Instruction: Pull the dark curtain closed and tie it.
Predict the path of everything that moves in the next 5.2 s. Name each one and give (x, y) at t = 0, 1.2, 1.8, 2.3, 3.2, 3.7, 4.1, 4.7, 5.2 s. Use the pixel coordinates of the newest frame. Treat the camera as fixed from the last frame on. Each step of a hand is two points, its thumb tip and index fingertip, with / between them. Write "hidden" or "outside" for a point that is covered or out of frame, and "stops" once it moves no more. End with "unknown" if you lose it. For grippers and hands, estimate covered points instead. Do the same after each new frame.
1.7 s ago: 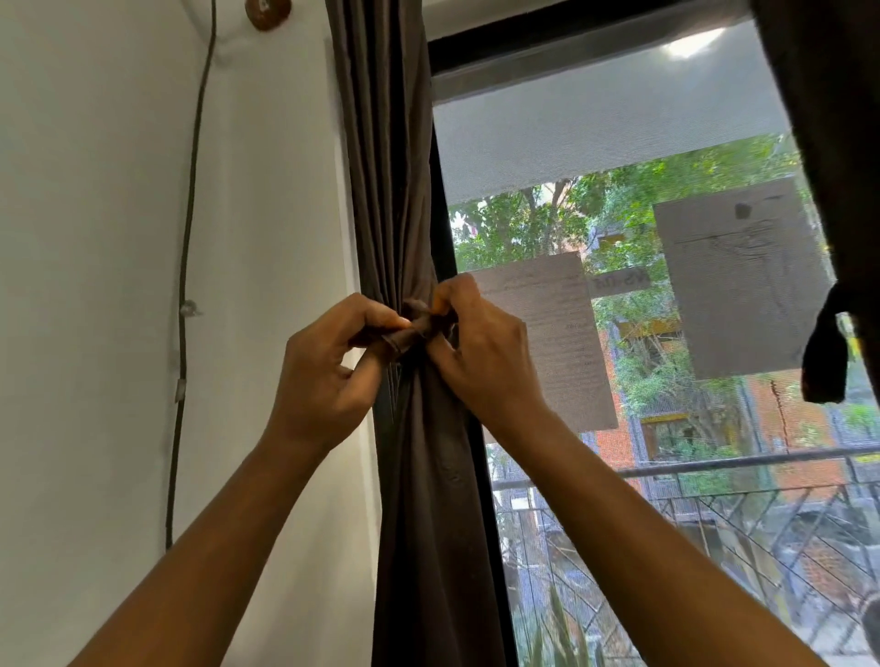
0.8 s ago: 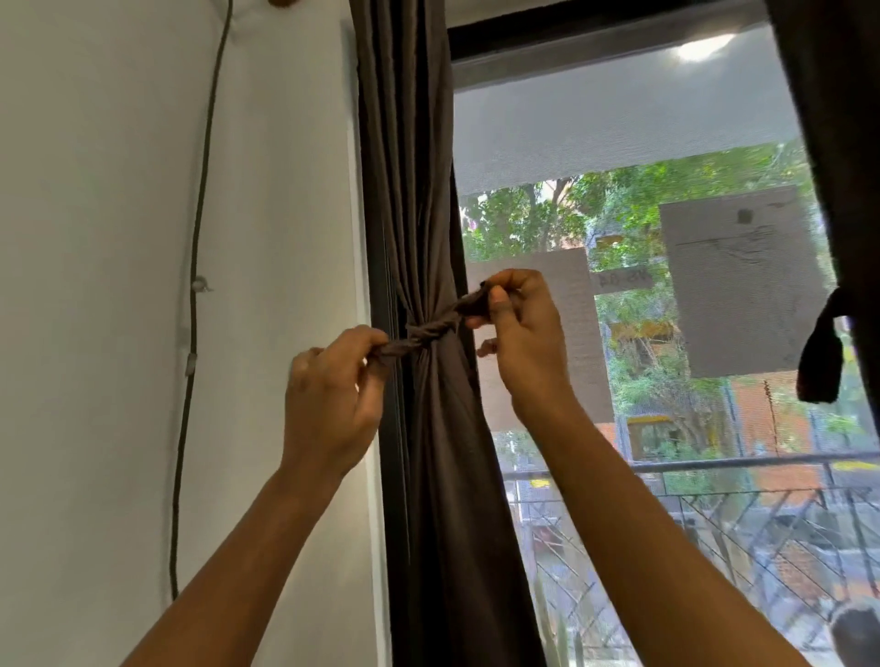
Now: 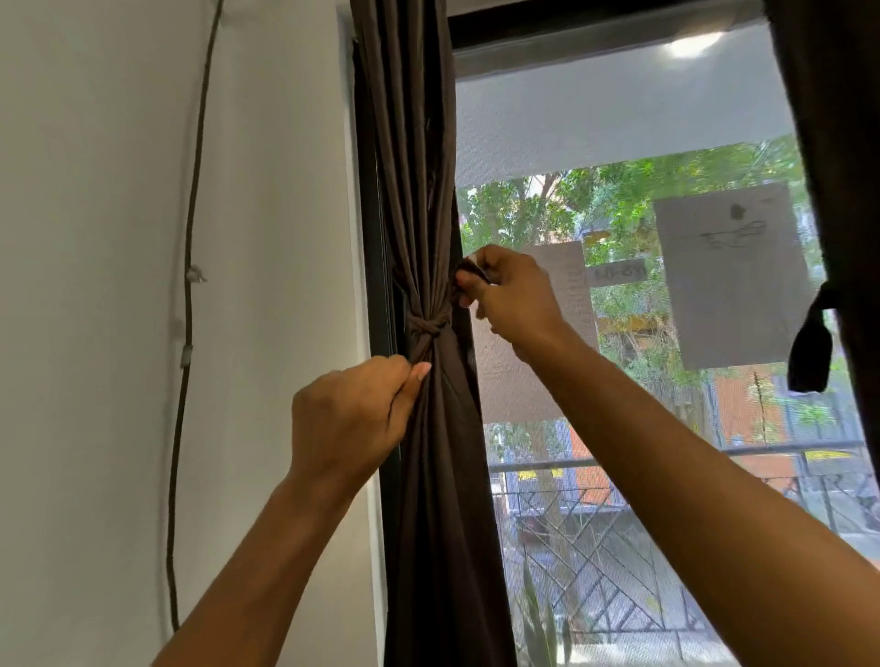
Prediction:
matte dark brown curtain: (430, 344) (463, 292) stops
glossy dark brown curtain: (839, 179) outside outside outside (726, 129) (774, 168) (878, 158) outside outside
left hand: (422, 372)/(395, 397) outside outside outside outside (743, 78)/(735, 19) (866, 60)/outside (836, 300)/(841, 245) outside
right hand: (460, 271)/(460, 276) outside outside outside outside (864, 27)/outside outside/(860, 26) outside/(865, 260) outside

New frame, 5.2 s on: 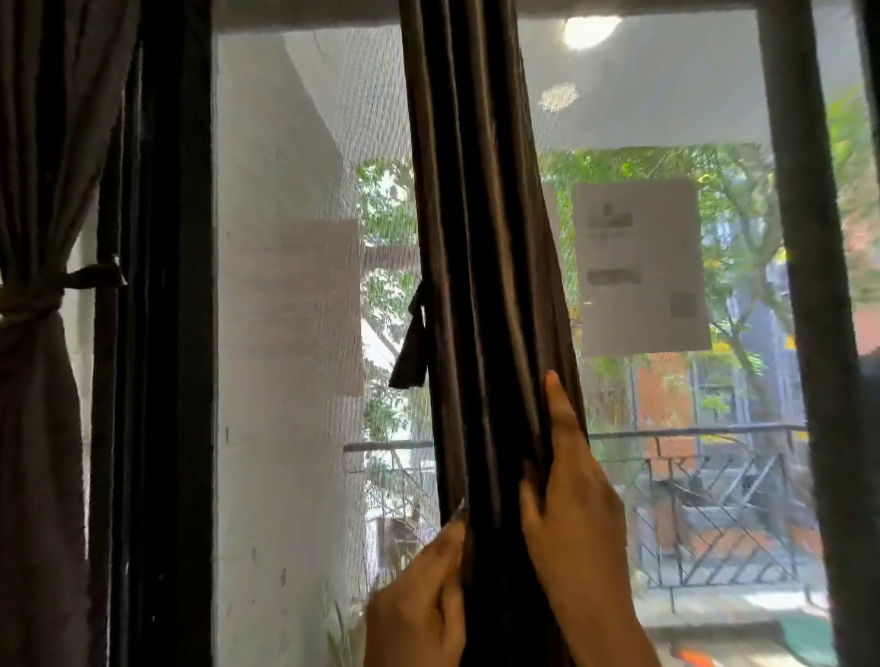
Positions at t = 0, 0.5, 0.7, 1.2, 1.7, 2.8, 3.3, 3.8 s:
glossy dark brown curtain: (495, 330) (456, 346) (448, 327) (438, 306) (444, 272) (449, 269) (430, 276) (420, 277)
left hand: (472, 562)/(482, 507) (439, 375)/(457, 362) (379, 284)/(378, 267) (381, 250)/(372, 248) (387, 243)/(373, 235) (389, 242)/(390, 279) (382, 275)/(370, 270) (360, 283)/(353, 276)
right hand: (511, 466)/(546, 375) (453, 346)/(475, 279) (458, 310)/(472, 247) (451, 266)/(472, 176) (407, 259)/(408, 228) (415, 277)/(416, 250) (409, 286)/(407, 252) (371, 307)/(376, 277)

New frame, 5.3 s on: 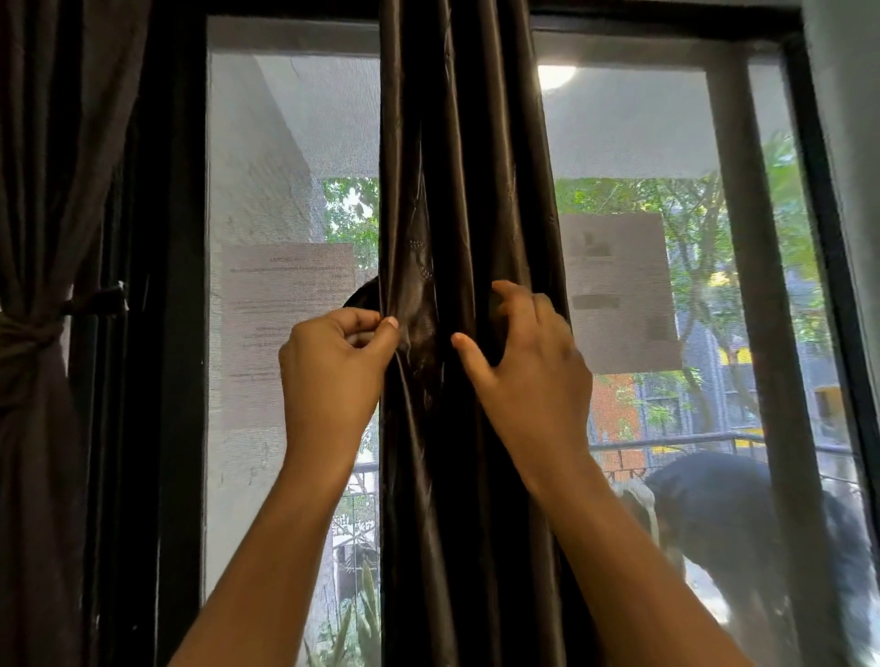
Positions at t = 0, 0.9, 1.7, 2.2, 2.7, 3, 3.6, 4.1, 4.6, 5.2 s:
glossy dark brown curtain: (470, 330) (486, 315) (495, 322) (494, 324) (482, 332) (497, 324) (518, 320) (510, 324) (499, 321) (491, 325)
left hand: (390, 315)/(383, 314) (432, 312)/(425, 293) (432, 325)/(430, 305) (434, 316)/(427, 315) (428, 317)/(420, 305) (438, 319)/(435, 305) (450, 305)/(439, 307) (447, 313)/(440, 307) (474, 312)/(468, 299) (456, 318)/(461, 310)
right hand: (459, 330)/(493, 285) (444, 338)/(435, 299) (448, 343)/(440, 306) (481, 354)/(451, 326) (477, 333)/(477, 298) (454, 337)/(447, 299) (457, 359)/(436, 320) (547, 327)/(594, 263) (491, 332)/(491, 295) (472, 337)/(464, 311)

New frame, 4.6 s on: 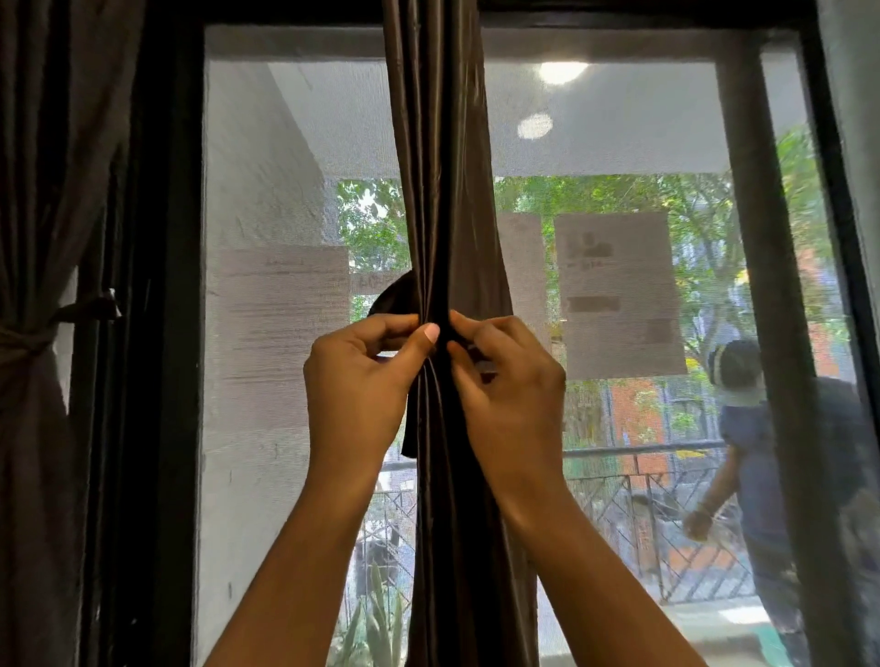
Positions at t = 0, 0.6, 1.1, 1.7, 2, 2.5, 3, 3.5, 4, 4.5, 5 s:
glossy dark brown curtain: (458, 330) (449, 333) (443, 344) (441, 345) (443, 344) (444, 348) (456, 347) (504, 339) (540, 343) (535, 344) (492, 341)
left hand: (432, 321)/(425, 307) (413, 327)/(419, 319) (413, 317)/(405, 327) (397, 330)/(384, 322) (420, 331)/(410, 319) (426, 333)/(425, 324) (415, 331)/(404, 327) (451, 326)/(446, 323) (523, 322)/(507, 315) (517, 312)/(507, 319) (470, 321)/(468, 314)
right hand: (450, 341)/(450, 303) (428, 346)/(422, 320) (482, 346)/(478, 323) (504, 329)/(510, 320) (470, 334)/(463, 307) (438, 347)/(431, 313) (501, 348)/(504, 319) (550, 329)/(558, 318) (541, 338)/(528, 310) (537, 368)/(515, 339) (513, 345)/(509, 335)

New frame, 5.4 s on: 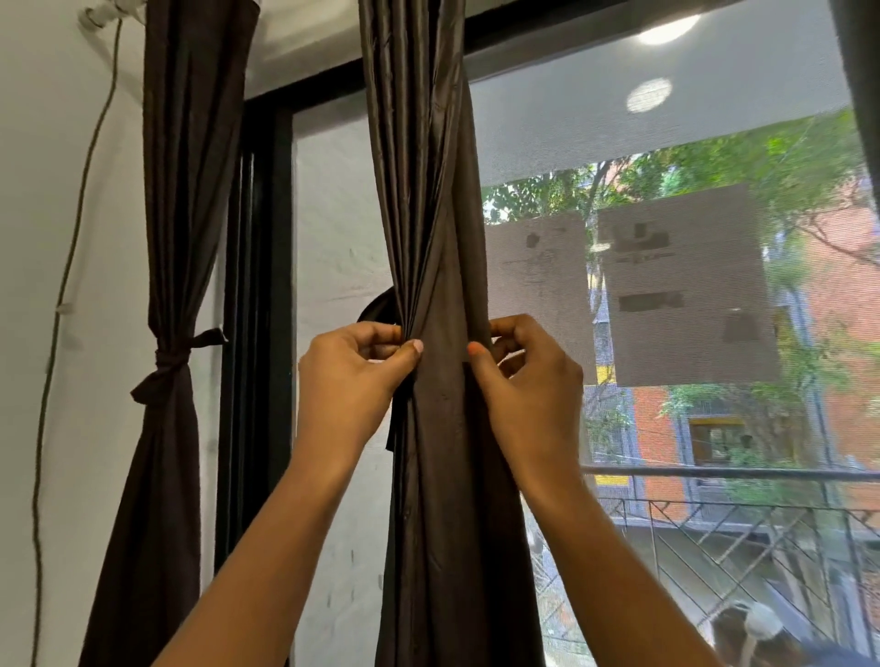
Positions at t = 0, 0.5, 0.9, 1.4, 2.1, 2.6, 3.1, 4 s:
glossy dark brown curtain: (444, 344) (452, 344) (449, 338) (458, 337) (454, 339) (433, 343) (419, 341) (426, 315)
left hand: (417, 338)/(404, 327) (420, 334)/(411, 325) (424, 326)/(413, 320) (449, 324)/(442, 317) (449, 320)/(451, 325) (410, 326)/(416, 331) (365, 323)/(373, 330) (411, 300)/(399, 298)
right hand: (470, 341)/(481, 332) (500, 346)/(497, 324) (488, 321)/(487, 312) (469, 349)/(469, 339) (474, 356)/(450, 334) (459, 355)/(464, 350) (469, 362)/(474, 364) (436, 313)/(438, 283)

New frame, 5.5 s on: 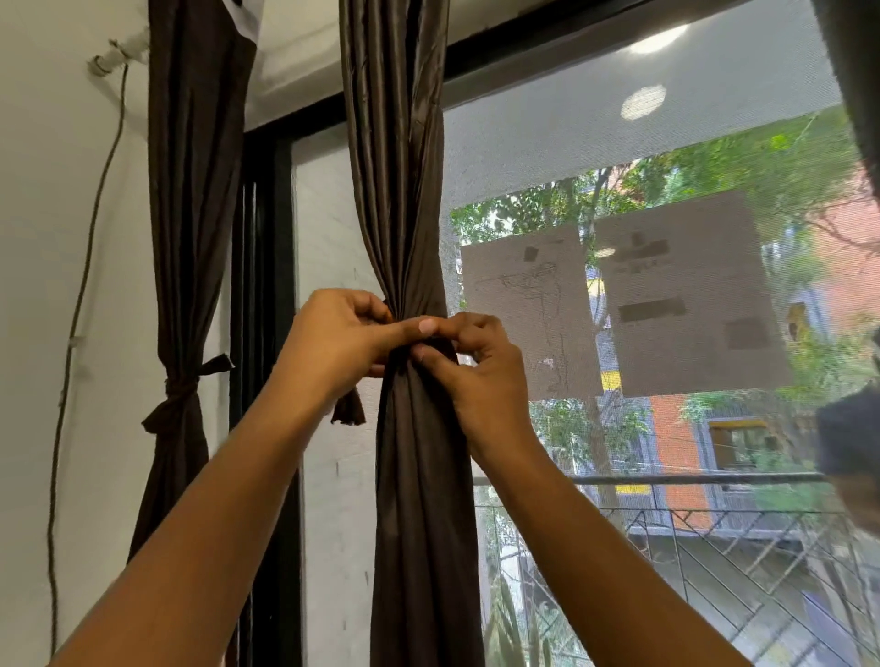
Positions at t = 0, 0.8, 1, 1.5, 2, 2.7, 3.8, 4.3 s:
glossy dark brown curtain: (417, 351) (361, 345) (370, 343) (401, 338) (426, 328) (465, 336) (455, 337) (447, 340)
dark fabric tieback: (349, 406) (349, 406) (381, 382) (466, 320) (373, 340) (492, 264) (474, 284) (453, 292)
left hand: (431, 315)/(402, 328) (347, 320)/(355, 329) (352, 316)/(368, 316) (384, 316)/(370, 338) (386, 302)/(405, 285) (496, 249)/(500, 247) (474, 264)/(474, 271) (444, 256)/(457, 264)
right hand: (419, 342)/(421, 319) (420, 347)/(409, 337) (389, 383)/(380, 365) (471, 303)/(468, 308) (463, 302)/(456, 290) (515, 304)/(508, 294) (500, 278)/(488, 278) (485, 298)/(477, 299)

